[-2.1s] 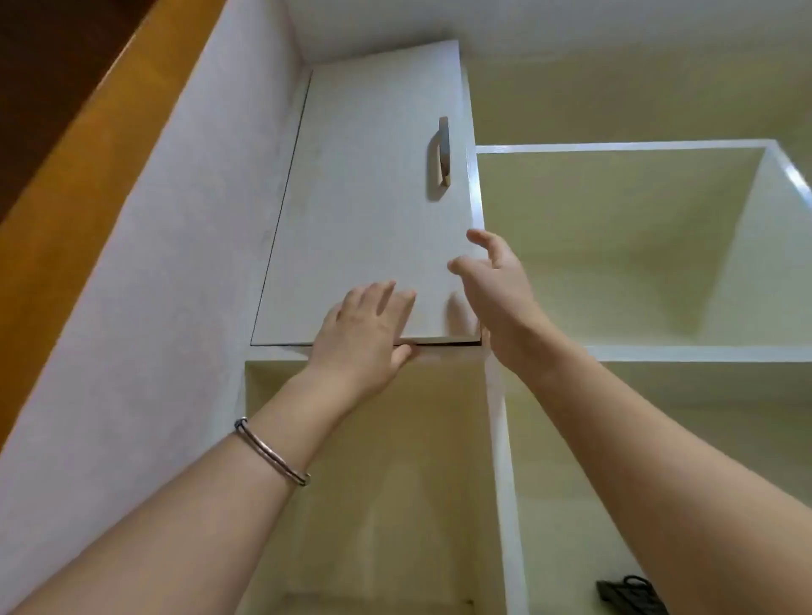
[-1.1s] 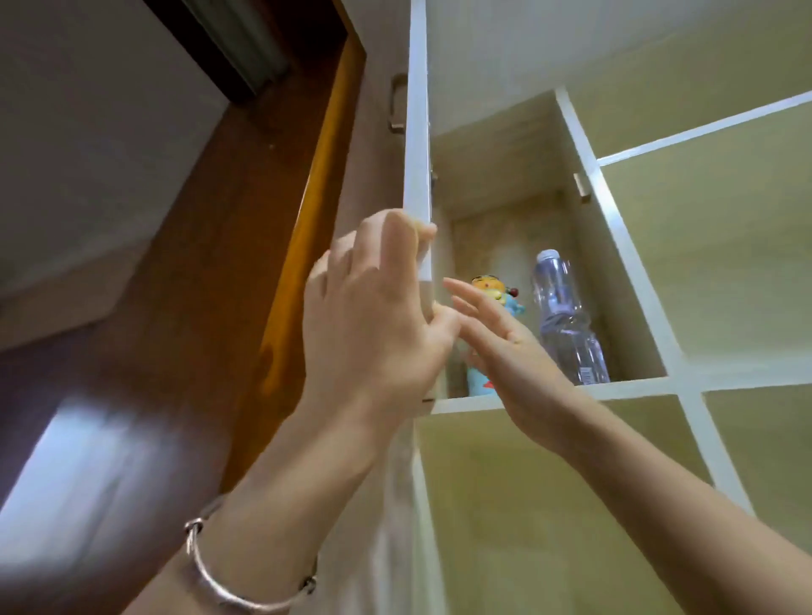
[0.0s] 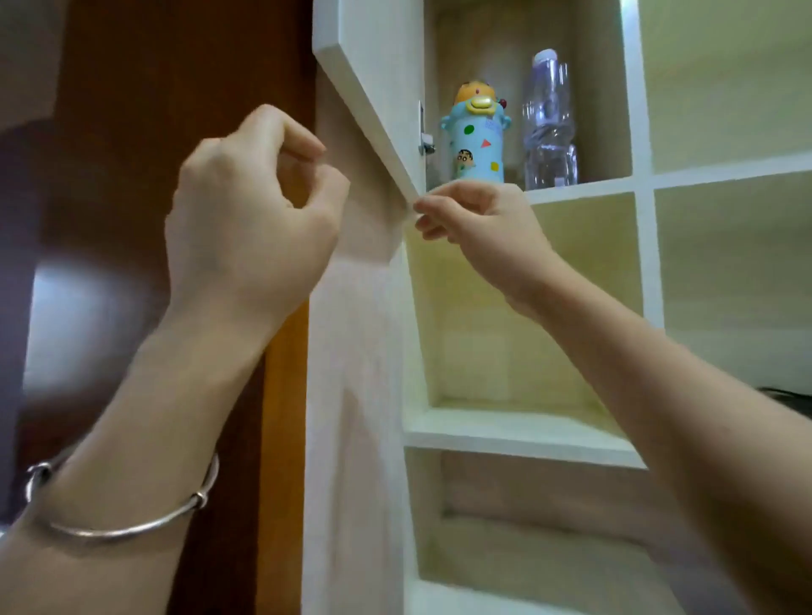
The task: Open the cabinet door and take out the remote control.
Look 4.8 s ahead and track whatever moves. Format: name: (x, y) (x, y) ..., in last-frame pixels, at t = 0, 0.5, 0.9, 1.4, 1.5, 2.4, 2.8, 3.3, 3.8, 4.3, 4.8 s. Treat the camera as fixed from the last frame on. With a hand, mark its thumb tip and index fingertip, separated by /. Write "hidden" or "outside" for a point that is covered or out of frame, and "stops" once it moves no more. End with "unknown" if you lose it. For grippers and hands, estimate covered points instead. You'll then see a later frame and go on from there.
left hand: (327, 147)/(323, 133) outside unknown

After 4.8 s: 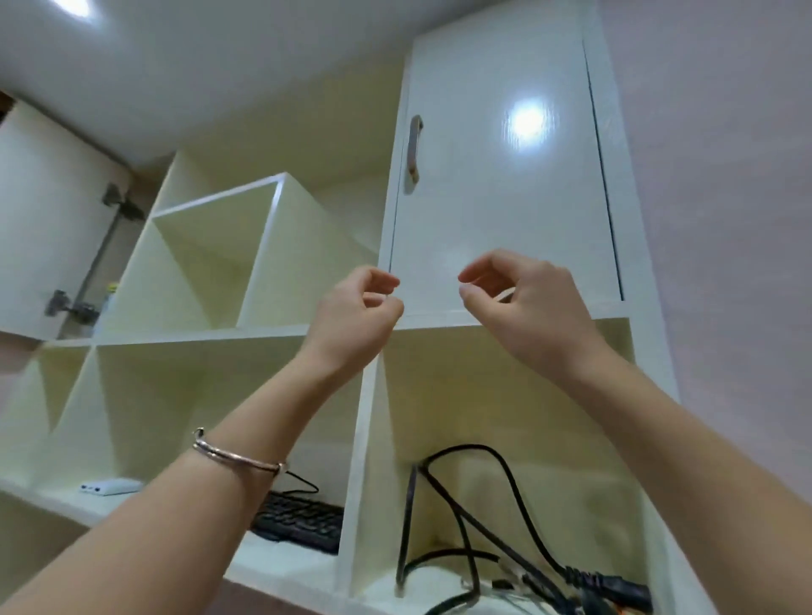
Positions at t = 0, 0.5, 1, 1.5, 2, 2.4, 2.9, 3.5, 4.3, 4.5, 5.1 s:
white cabinet door with metal handle: (505, 165) (505, 165) (489, 175) (466, 147) outside outside (633, 22) (562, 115) stops
large black remote control: hidden hidden hidden hidden (415, 312) (415, 312) (415, 312) (415, 312) (415, 312) (420, 309) (380, 253)
left hand: (395, 296)/(405, 279) (397, 261)/(390, 244) (399, 253)/(397, 242) (380, 210)/(409, 214) (610, 46)/(605, 25) (762, 5)/outside (618, 93)/(646, 104) (369, 296)/(379, 295) (442, 303)/(426, 311) (446, 306)/(430, 312) (391, 235)/(386, 255)
right hand: (461, 286)/(450, 282) (416, 216)/(416, 186) (414, 173)/(393, 147) (403, 257)/(423, 205) (574, 223)/(611, 76) (616, 224)/(689, 85) (600, 218)/(646, 123) (460, 306)/(460, 302) (507, 295)/(515, 300) (497, 312)/(513, 318) (435, 318)/(451, 322)

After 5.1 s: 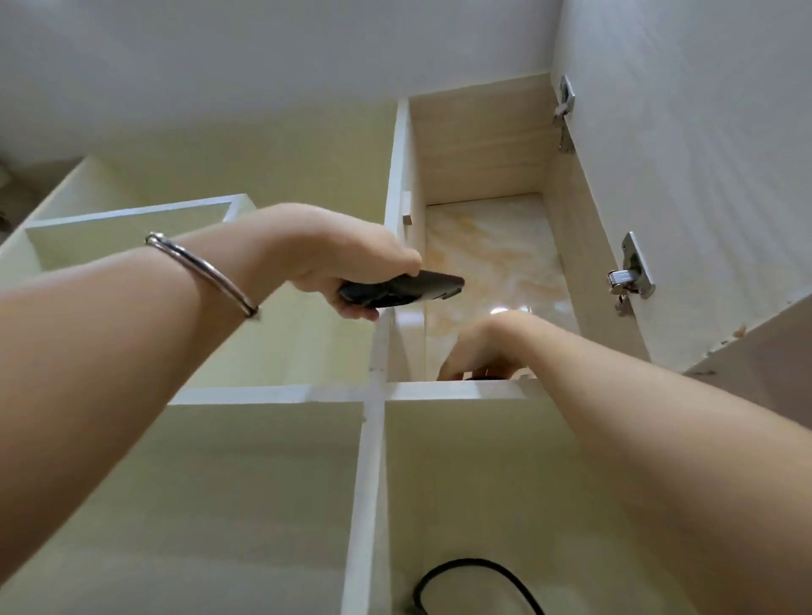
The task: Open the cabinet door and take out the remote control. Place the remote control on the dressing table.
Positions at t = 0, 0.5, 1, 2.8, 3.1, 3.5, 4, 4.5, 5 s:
large black remote control: (400, 290) (414, 304) (405, 304) hidden hidden hidden hidden hidden hidden
left hand: (409, 269)/(400, 295) (421, 289)/(389, 324) (422, 315)/(401, 335) unknown
right hand: (442, 384)/(454, 389) (461, 379)/(473, 391) (469, 361)/(484, 356) unknown

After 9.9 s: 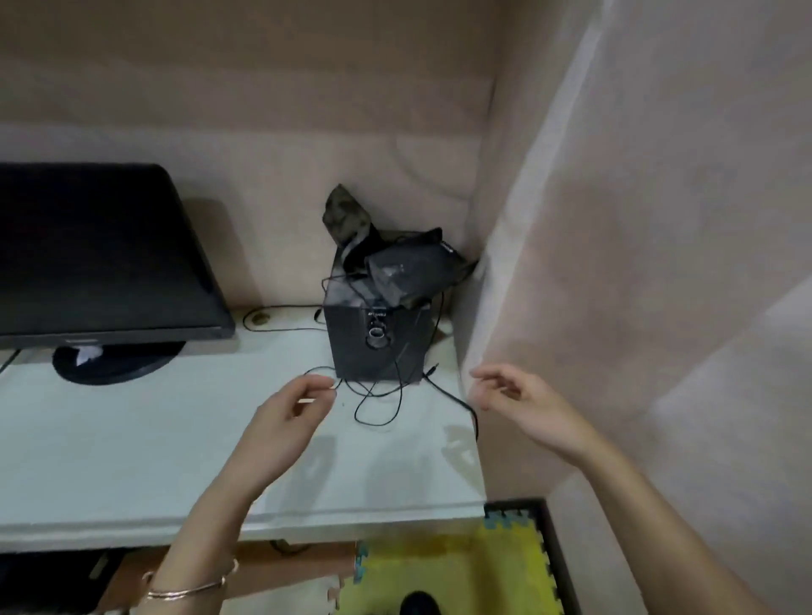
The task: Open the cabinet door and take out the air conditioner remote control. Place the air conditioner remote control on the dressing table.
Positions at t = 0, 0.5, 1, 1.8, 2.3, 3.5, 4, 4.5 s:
right hand: (471, 388)/(463, 376) outside unknown

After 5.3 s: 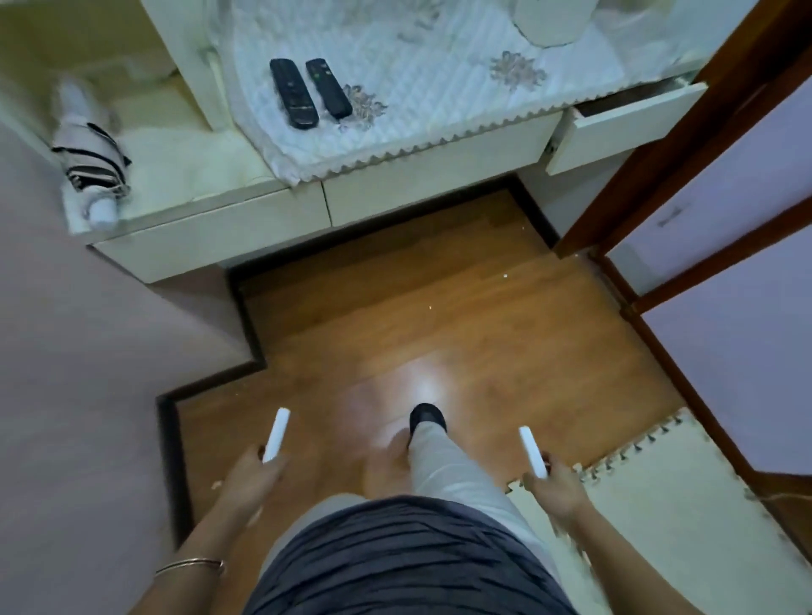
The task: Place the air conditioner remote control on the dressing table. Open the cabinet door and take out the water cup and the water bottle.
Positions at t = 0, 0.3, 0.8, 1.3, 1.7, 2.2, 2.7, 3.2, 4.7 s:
red and white air conditioner remote: (272, 448) (312, 333) (313, 242) (346, 64) (362, 65) (356, 73) (354, 73) (355, 69) hidden
red and white air conditioner remote: (537, 463) (549, 328) (503, 228) (460, 67) (415, 52) (397, 62) (385, 66) (389, 69) hidden
left hand: (288, 455)/(276, 449) (326, 338)/(315, 333) (331, 245)/(322, 244) (364, 67)/(351, 61) (379, 52)/(334, 53) (369, 70)/(328, 54) (368, 66)/(329, 60) (357, 60)/(346, 58) unknown
right hand: (528, 476)/(534, 455) (539, 336)/(542, 324) (492, 235)/(498, 230) (449, 77)/(455, 65) (404, 60)/(416, 44) (388, 67)/(405, 53) (371, 66)/(392, 63) (405, 70)/(414, 67) (711, 485)/(691, 495)

